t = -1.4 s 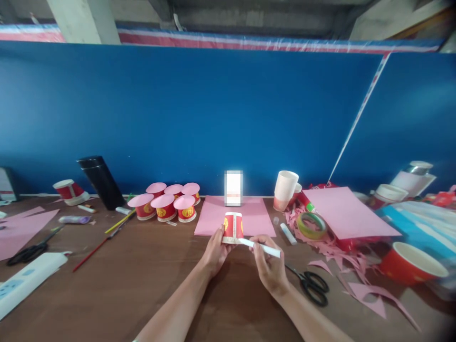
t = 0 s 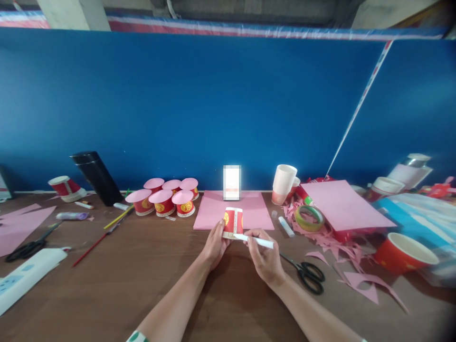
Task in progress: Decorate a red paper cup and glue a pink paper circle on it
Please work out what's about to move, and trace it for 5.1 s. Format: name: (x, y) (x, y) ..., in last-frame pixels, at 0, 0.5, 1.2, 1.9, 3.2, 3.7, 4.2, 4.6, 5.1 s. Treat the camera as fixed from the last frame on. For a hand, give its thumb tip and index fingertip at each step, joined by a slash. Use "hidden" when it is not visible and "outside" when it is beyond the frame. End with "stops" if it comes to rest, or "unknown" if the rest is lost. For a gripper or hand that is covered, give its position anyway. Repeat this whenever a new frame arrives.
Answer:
right hand: (250, 237)/(246, 238) (249, 239)/(245, 238) (248, 240)/(243, 238) (250, 238)/(246, 238) (252, 232)/(247, 235) (250, 231)/(246, 234) (251, 230)/(247, 233) (251, 230)/(248, 235) (254, 228)/(249, 231)

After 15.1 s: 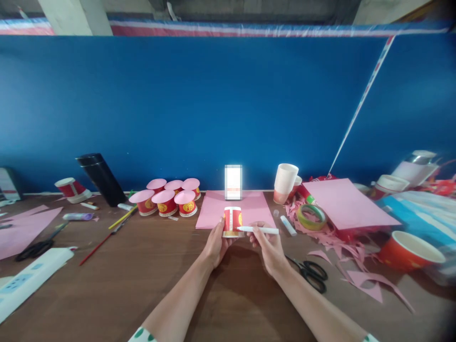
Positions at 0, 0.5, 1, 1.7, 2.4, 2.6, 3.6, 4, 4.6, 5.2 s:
red paper cup with white stripe and yellow emblems: (232, 221) (233, 222) (233, 222) (232, 222) (232, 222) (232, 222) (233, 221) (243, 227) (243, 234) (244, 234)
left hand: (225, 218)/(234, 218) (225, 218)/(235, 219) (225, 218)/(234, 219) (225, 218)/(234, 219) (225, 217)/(235, 219) (224, 218)/(234, 218) (224, 219)/(232, 218) (240, 232)/(232, 215) (251, 254)/(230, 216) (248, 250)/(226, 220)
right hand: (255, 226)/(250, 227) (253, 227)/(250, 229) (251, 227)/(249, 230) (256, 225)/(253, 227) (253, 227)/(250, 230) (254, 227)/(251, 231) (250, 232)/(252, 217) (249, 231)/(258, 213) stops

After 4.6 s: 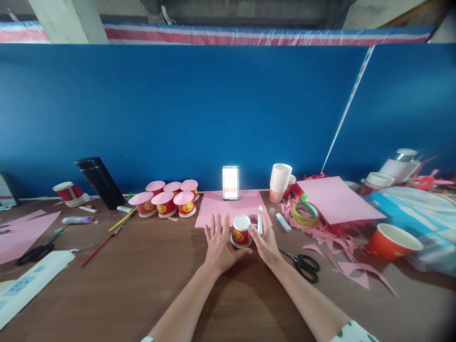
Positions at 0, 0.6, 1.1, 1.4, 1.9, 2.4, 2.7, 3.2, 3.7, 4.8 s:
red paper cup with white stripe and yellow emblems: (241, 231) (241, 231) (240, 232) (238, 233) (237, 230) (236, 232) (237, 231) (236, 231) (236, 231) (221, 223)
left hand: (249, 250)/(227, 215) (246, 246)/(224, 219) (244, 246)/(229, 221) (242, 245)/(230, 227) (238, 242)/(231, 228) (237, 243)/(232, 228) (237, 242)/(231, 227) (237, 243)/(232, 227) (237, 242)/(231, 226) (217, 228)/(219, 222)
right hand: (250, 226)/(255, 210) (253, 224)/(257, 212) (253, 225)/(253, 216) (253, 225)/(253, 216) (253, 226)/(251, 217) (252, 225)/(250, 218) (252, 225)/(250, 218) (252, 226)/(250, 218) (252, 225)/(249, 218) (257, 228)/(253, 224)

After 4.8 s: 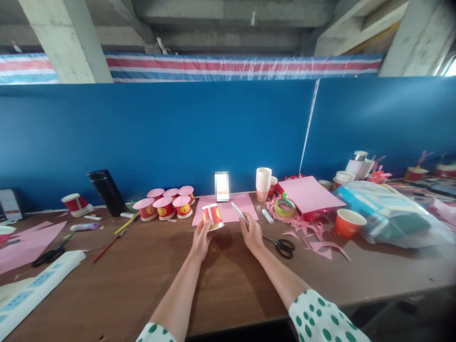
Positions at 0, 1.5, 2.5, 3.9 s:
white marker pen: (239, 212) (238, 220) (236, 225) (236, 226)

